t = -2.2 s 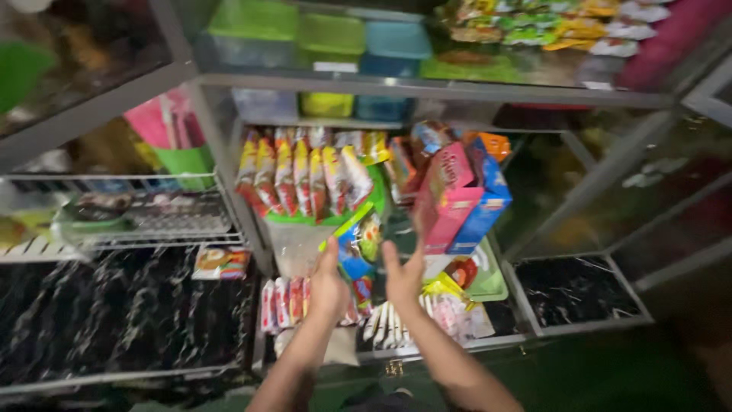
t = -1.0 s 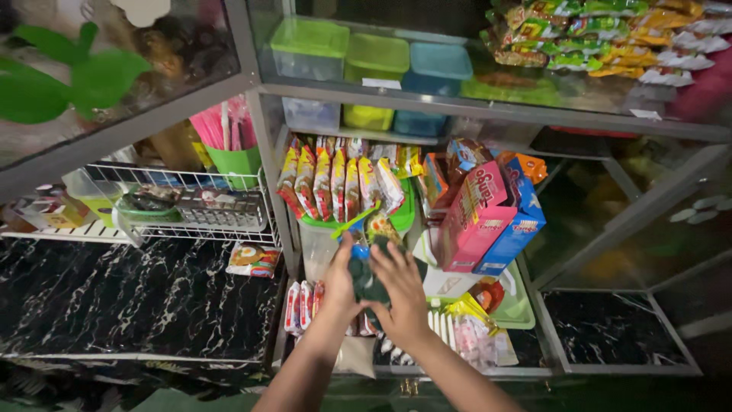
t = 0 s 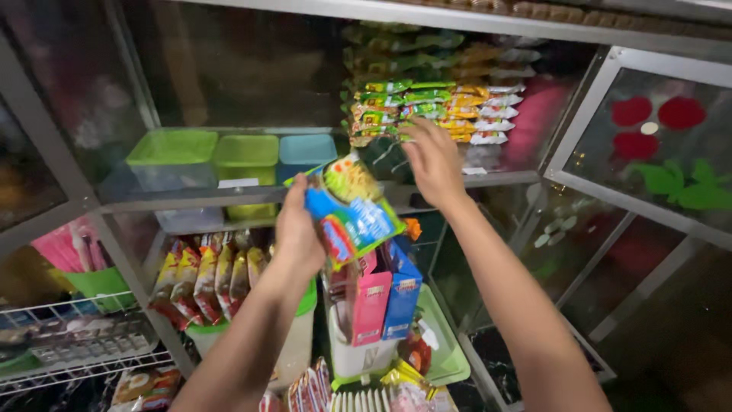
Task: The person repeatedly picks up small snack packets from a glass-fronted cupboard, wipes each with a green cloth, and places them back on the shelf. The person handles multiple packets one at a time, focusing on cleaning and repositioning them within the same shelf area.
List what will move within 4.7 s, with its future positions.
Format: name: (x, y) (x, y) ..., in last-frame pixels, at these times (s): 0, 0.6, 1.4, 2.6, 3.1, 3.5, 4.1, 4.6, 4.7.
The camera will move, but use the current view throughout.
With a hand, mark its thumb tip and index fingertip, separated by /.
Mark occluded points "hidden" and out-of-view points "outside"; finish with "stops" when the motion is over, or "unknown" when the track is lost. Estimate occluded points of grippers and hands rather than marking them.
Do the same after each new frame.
dark green striped cloth: (389, 158) (430, 166) (431, 150) (427, 145) (428, 145) (426, 144) (396, 160) (376, 167) (389, 179)
blue and green Indomie noodle packet: (349, 211) (440, 140) hidden hidden hidden hidden hidden hidden hidden
left hand: (299, 176)/(325, 177) (400, 111)/(416, 125) (414, 160)/(406, 145) (412, 158)/(405, 143) (412, 157)/(404, 143) (406, 155)/(404, 144) (371, 150)/(371, 134) (227, 316)/(224, 307) (206, 358)/(203, 353)
right hand: (404, 151)/(405, 134) (475, 162)/(470, 142) (464, 60)/(468, 56) (447, 12)/outside (444, 37)/(446, 21) (429, 92)/(432, 82) (398, 186)/(406, 156) (392, 180)/(388, 148) (396, 196)/(407, 166)

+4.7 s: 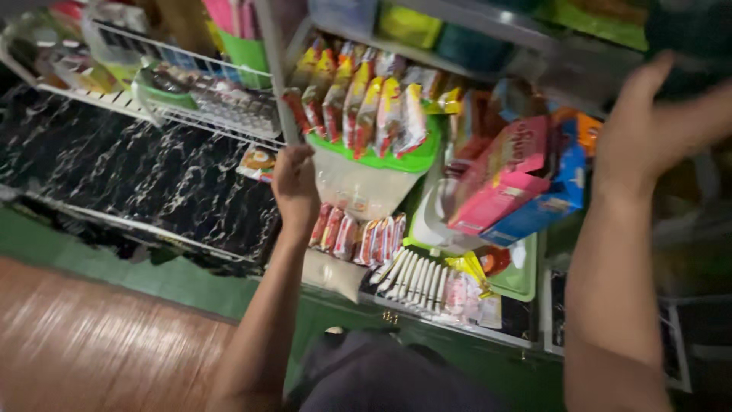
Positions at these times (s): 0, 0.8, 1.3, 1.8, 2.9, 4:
dark green striped cloth: (689, 48) (343, 234) (357, 228) (367, 267) (393, 269) (395, 248)
left hand: (314, 159)/(312, 153) (317, 219)/(324, 220) (351, 222)/(342, 204) (357, 248)/(361, 243) (301, 220)/(289, 219) (289, 216)/(291, 214)
right hand: (630, 85)/(705, 42) (360, 232)/(359, 228) (360, 233)/(373, 197) (377, 256)/(377, 236) (402, 265)/(401, 261) (397, 248)/(405, 238)

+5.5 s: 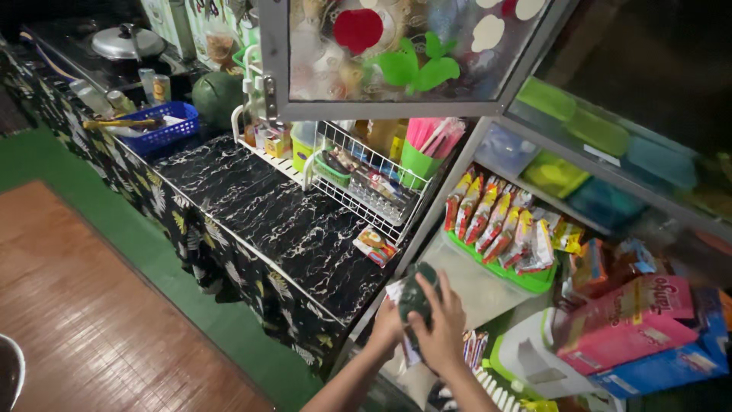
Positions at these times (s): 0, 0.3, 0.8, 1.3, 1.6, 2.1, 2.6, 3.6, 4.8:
dark green striped cloth: (419, 294) (429, 320) (437, 389) (510, 410) (541, 392) (569, 366) (576, 333) (618, 316) outside
white and orange Sedaap noodle packet: (403, 320) (404, 344) (411, 406) (450, 411) outside (506, 359) (505, 323) (554, 310) (703, 145)
left hand: (410, 298)/(416, 291) (408, 312)/(419, 312) (414, 372)/(426, 382) (441, 380)/(455, 381) (484, 379)/(487, 407) (511, 327)/(514, 330) (524, 284)/(520, 297) (548, 323)/(556, 279) (705, 134)/(665, 136)
right hand: (408, 310)/(420, 275) (428, 319)/(442, 292) (428, 398)/(457, 370) (502, 408)/(527, 386) (532, 376)/(554, 363) (548, 356)/(582, 343) (557, 331)/(589, 312) (598, 323)/(615, 289) outside

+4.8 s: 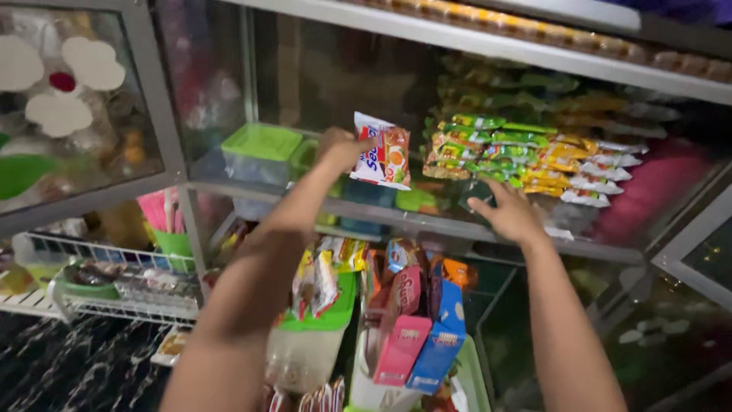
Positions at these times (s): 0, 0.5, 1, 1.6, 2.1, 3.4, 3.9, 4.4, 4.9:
dark green striped cloth: (478, 196) (477, 194) (480, 193) (487, 197) (401, 267) outside (279, 359) (337, 331) (304, 340)
white and orange Sedaap noodle packet: (381, 152) (396, 156) (405, 157) (399, 155) stops
white and orange Sedaap noodle packet: (241, 404) (241, 404) (241, 404) (241, 404) (241, 404) (225, 401) (295, 337) (312, 378) (307, 395)
left hand: (376, 144)/(356, 153) (393, 146)/(375, 143) (404, 148)/(388, 151) (384, 109)/(376, 115) (226, 356)/(224, 355) (227, 411)/outside (272, 391)/(276, 366) (290, 367)/(287, 344) (292, 346)/(303, 357)
right hand: (469, 203)/(483, 175) (469, 202)/(483, 178) (472, 199)/(485, 177) (477, 202)/(494, 178) (419, 289)/(420, 260) outside/(338, 404) (271, 389)/(287, 345) (324, 343)/(340, 314) (301, 362)/(323, 317)

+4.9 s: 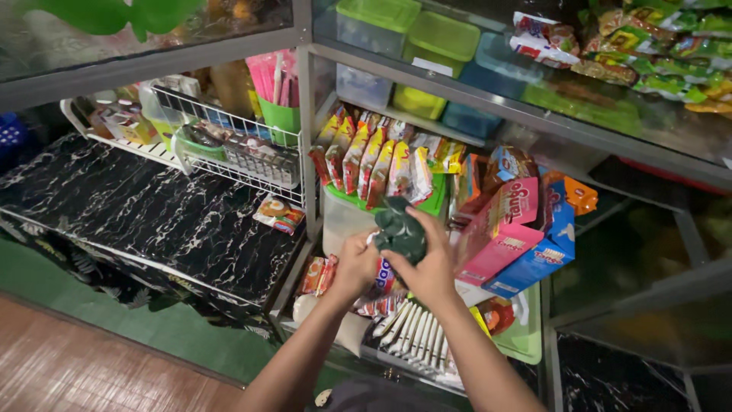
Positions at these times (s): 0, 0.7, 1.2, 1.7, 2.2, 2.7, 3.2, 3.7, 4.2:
dark green striped cloth: (399, 231) (431, 213) (361, 233) (495, 187) (599, 115) (609, 105) (608, 106) (605, 108) (650, 128)
white and orange Sedaap noodle packet: (546, 40) (546, 40) (546, 40) (546, 40) (546, 40) (546, 40) (546, 40) (546, 40) (521, 40)
white and orange Sedaap noodle packet: (382, 278) (384, 252) (354, 193) (364, 155) (542, 17) (544, 31) (558, 24) (549, 21) outside
left hand: (380, 234)/(388, 246) (376, 261)/(381, 242) (345, 210)/(358, 217) (349, 167)/(359, 151) (536, 11)/(533, 24) (543, 14)/(521, 25) (568, 16)/(538, 11) (538, 46)/(532, 14) (473, 6)/outside
right hand: (394, 250)/(422, 213) (414, 216)/(429, 195) (357, 260)/(358, 226) (503, 228)/(511, 180) (586, 128)/(621, 102) (593, 116)/(619, 96) (591, 114)/(616, 97) (599, 118)/(634, 89) (539, 72)/(552, 43)

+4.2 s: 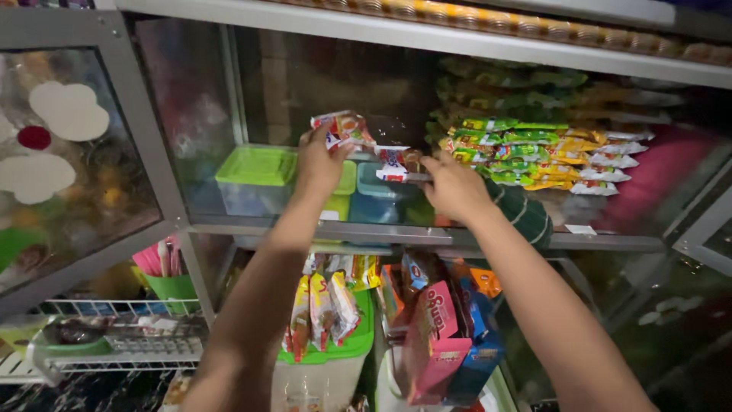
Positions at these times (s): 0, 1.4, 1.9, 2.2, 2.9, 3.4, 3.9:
white and orange Sedaap noodle packet: (400, 165) (426, 174) (426, 174) (426, 174) (426, 174) (417, 173) (399, 165)
white and orange Sedaap noodle packet: (343, 132) (377, 133) (420, 149) (421, 144) (415, 150) (408, 140) (404, 139)
left hand: (353, 147)/(331, 119) (387, 146)/(367, 118) (421, 186)/(413, 139) (419, 175)/(412, 132) (410, 167)/(398, 134) (401, 147)/(395, 148) (389, 171)/(378, 162)
right hand: (423, 189)/(424, 164) (431, 213)/(429, 196) (444, 214)/(444, 199) (442, 211)/(443, 196) (426, 186)/(430, 177) (434, 168)/(429, 151) (426, 160)/(427, 150)

